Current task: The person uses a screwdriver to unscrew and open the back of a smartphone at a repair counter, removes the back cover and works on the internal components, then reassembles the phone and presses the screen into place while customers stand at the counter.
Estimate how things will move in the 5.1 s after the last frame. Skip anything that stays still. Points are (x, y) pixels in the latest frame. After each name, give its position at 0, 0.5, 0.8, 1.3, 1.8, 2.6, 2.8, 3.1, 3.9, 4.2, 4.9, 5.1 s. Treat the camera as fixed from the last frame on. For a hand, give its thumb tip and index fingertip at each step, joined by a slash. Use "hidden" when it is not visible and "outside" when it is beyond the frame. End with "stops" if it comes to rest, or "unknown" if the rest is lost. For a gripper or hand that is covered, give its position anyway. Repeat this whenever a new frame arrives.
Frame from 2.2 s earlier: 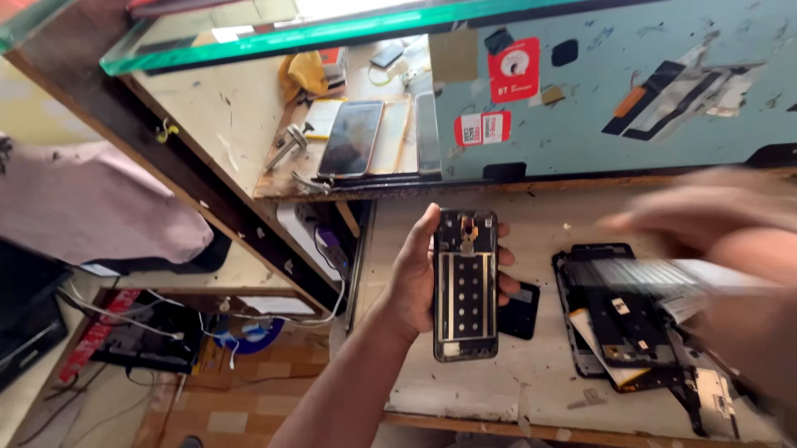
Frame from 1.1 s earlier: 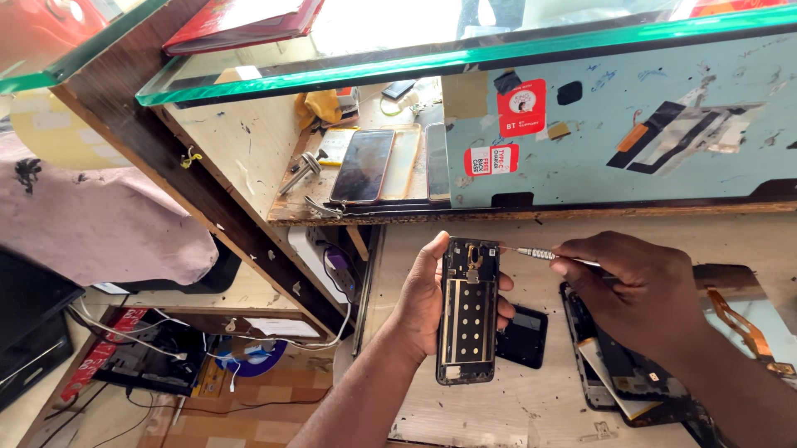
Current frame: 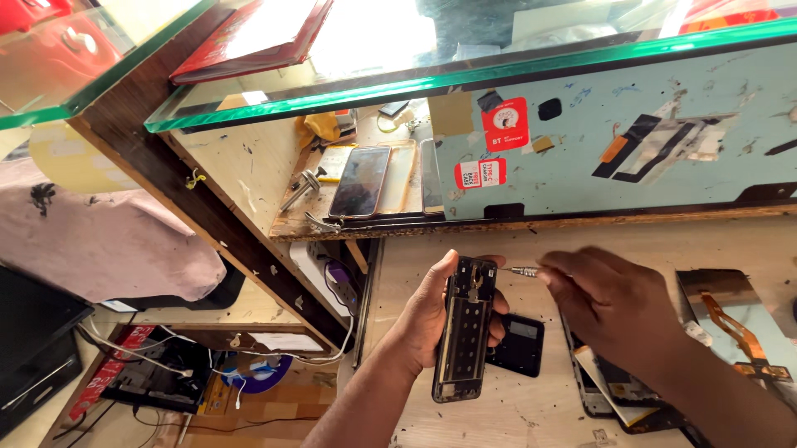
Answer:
black smartphone with back removed: (464, 329) (460, 331) (460, 329) (462, 332) (470, 336) (473, 338) (473, 336) (478, 339) (473, 336) (471, 332) (461, 325) (464, 338)
silver precision screwdriver: (543, 274) (551, 287) (566, 265) (545, 277) (523, 291) (523, 291) (515, 293) (527, 296) (511, 293) (527, 286) (514, 278) (513, 275)
left hand: (448, 251)/(500, 263) (443, 250)/(497, 264) (443, 251)/(503, 264) (443, 251)/(505, 270) (459, 258)/(516, 279) (464, 258)/(516, 278) (462, 260)/(508, 277) (465, 261)/(510, 283) (463, 259)/(505, 278) (457, 255)/(505, 277) (441, 246)/(504, 280) (470, 260)/(520, 300)
right hand: (544, 282)/(545, 256) (561, 300)/(554, 291) (560, 278)/(567, 266) (549, 288)/(557, 274) (532, 301)/(540, 284) (534, 303)/(539, 287) (529, 310)/(530, 288) (530, 315)/(525, 278) (528, 316)/(519, 289) (547, 305)/(538, 293) (533, 299)/(522, 285) (525, 300)/(526, 268)

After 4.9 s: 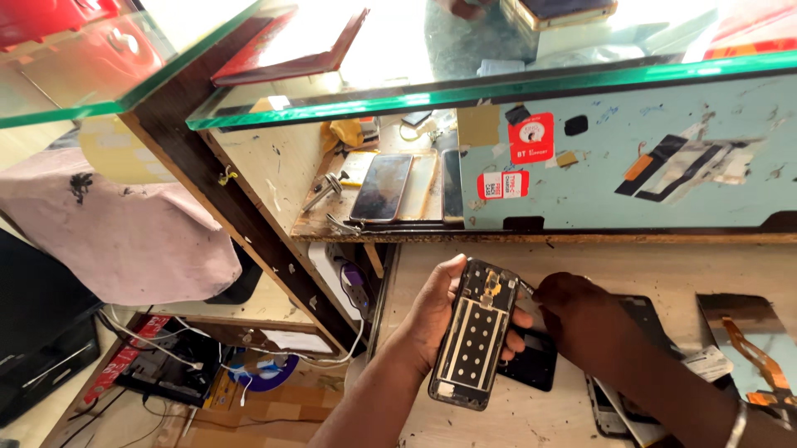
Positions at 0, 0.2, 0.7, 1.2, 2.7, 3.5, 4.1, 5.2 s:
black smartphone with back removed: (474, 335) (477, 348) (495, 347) (499, 344) (508, 335) (489, 353) (485, 354) (481, 338)
left hand: (458, 255)/(520, 293) (486, 271)/(535, 314) (516, 306)/(524, 336) (528, 313)/(526, 345) (516, 309)/(511, 333) (514, 306)/(513, 340) (515, 304)/(515, 334) (504, 288)/(511, 318)
right hand: (548, 314)/(538, 299) (540, 314)/(542, 283) (528, 338)/(546, 314) (531, 334)/(546, 311) (529, 334)/(546, 313) (531, 347)/(544, 304) (528, 341)/(533, 313) (565, 308)/(586, 266)

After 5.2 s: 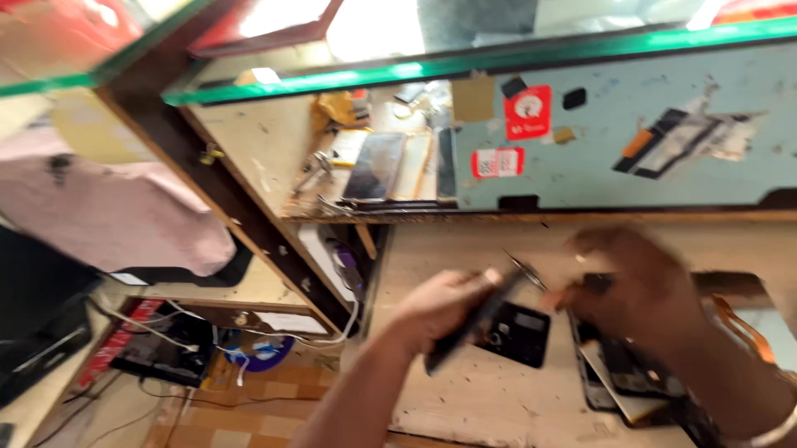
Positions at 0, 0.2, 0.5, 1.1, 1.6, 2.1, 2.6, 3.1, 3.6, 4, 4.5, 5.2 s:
black smartphone with back removed: (473, 321) (458, 300) (471, 315) (473, 317) (472, 318) (478, 320) (487, 326) (482, 334) (475, 348) (485, 337) (499, 321) (512, 314)
small white strip: hidden hidden hidden hidden hidden hidden hidden hidden hidden (290, 151) (575, 218) (548, 265)
left hand: (496, 271)/(503, 301) (471, 251)/(490, 279) (488, 260)/(498, 294) (492, 263)/(496, 296) (495, 265)/(498, 300) (503, 269)/(500, 303) (513, 276)/(510, 308) (520, 281)/(518, 294) (531, 295)/(534, 292) (527, 278)/(521, 286) (521, 280)/(524, 278) (507, 296)/(494, 274)
right hand: (557, 291)/(579, 248) (626, 218)/(642, 211) (578, 242)/(598, 239) (552, 255)/(572, 250) (562, 198)/(576, 178) (548, 151)/(555, 134) (552, 144)/(559, 133) (327, 191)/(343, 185) (253, 158)/(271, 164) (286, 159)/(303, 160) (591, 220)/(575, 218) (564, 262)/(561, 262)

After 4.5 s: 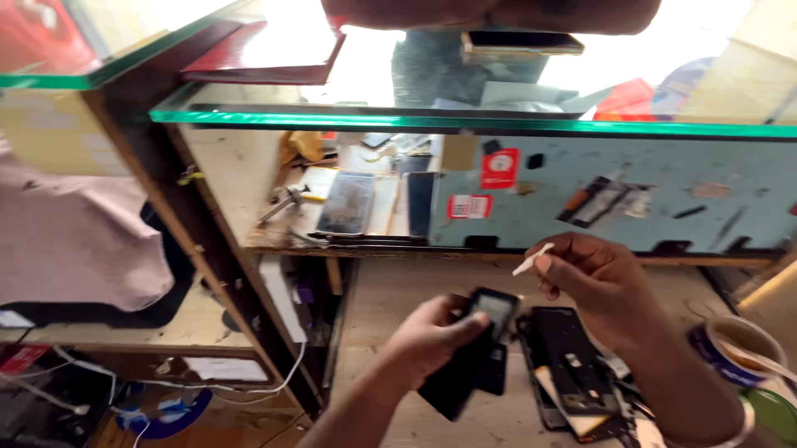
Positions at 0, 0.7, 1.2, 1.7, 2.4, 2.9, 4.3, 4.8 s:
black smartphone with back removed: (471, 353) (554, 347) (511, 366) stops
small white strip: (532, 260) (501, 303) (484, 311) (490, 317) stops
left hand: (484, 316)/(482, 315) (468, 333)/(455, 312) (468, 324)/(456, 310) (485, 321)/(479, 319) (479, 317)/(476, 315) (487, 324)/(484, 324) (480, 303)/(483, 321) (481, 309)/(478, 333)
right hand: (546, 262)/(531, 261) (514, 301)/(511, 301) (495, 311)/(494, 307) (493, 324)/(491, 316) (496, 326)/(487, 310) (497, 326)/(486, 324) (498, 324)/(490, 317) (498, 332)/(500, 312)

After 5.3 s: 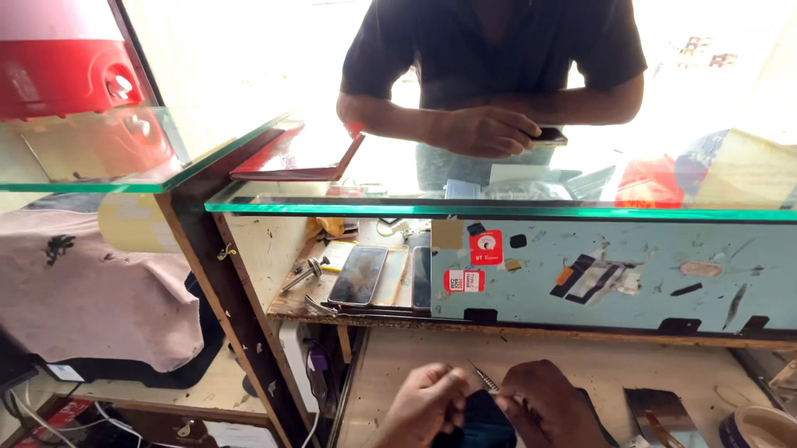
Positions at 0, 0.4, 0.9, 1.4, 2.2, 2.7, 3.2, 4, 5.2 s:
black smartphone with back removed: (473, 429) (473, 429) (473, 429) (473, 429) (460, 410) (458, 416) (454, 416) (459, 414) (473, 419)
small white strip: (496, 395) (497, 391) (504, 393) (506, 389) (500, 413) (493, 429) (490, 429) stops
left hand: (465, 373)/(462, 392) (463, 381)/(446, 380) (448, 411)/(447, 393) (464, 423)/(458, 397) (472, 388)/(478, 395) (482, 413)/(468, 395) (487, 420)/(460, 390) (487, 419)/(458, 388) (486, 439)/(474, 394)
right hand: (504, 402)/(509, 393) (487, 424)/(499, 378) (492, 425)/(500, 380) (493, 415)/(502, 370) (514, 420)/(510, 409) (501, 441)/(503, 432) (493, 437)/(497, 429) (499, 421)/(514, 402) (502, 437)/(491, 447)

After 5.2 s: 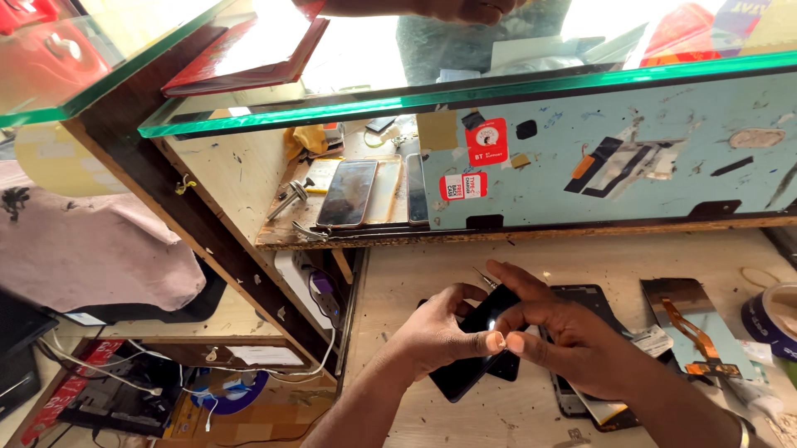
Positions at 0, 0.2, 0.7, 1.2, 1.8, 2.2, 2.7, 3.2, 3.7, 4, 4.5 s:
black smartphone with back removed: (478, 343) (478, 344) (479, 340) (480, 347) (480, 335) (493, 352) (508, 286) (442, 314) (453, 324) (467, 343) (489, 381)
small white strip: (497, 329) (497, 328) (509, 329) (504, 321) (527, 278) (524, 249) (559, 240) (596, 231) (635, 221) (592, 257) (522, 318)
left hand: (497, 344)/(483, 298) (499, 349)/(481, 299) (493, 342)/(481, 297) (493, 326)/(479, 304) (481, 311)/(468, 280) (495, 339)/(492, 290) (466, 281)/(470, 279) (415, 261)/(420, 262) (435, 268)/(436, 270) (455, 284)/(446, 264) (516, 328)/(506, 316)
right hand: (514, 340)/(502, 348) (515, 347)/(514, 350) (525, 350)/(523, 327) (512, 331)/(518, 316) (543, 290)/(538, 278) (530, 308)/(530, 256) (557, 288)/(604, 240) (726, 216)/(749, 213) (630, 224)/(638, 214) (614, 247)/(612, 250) (536, 308)/(531, 311)

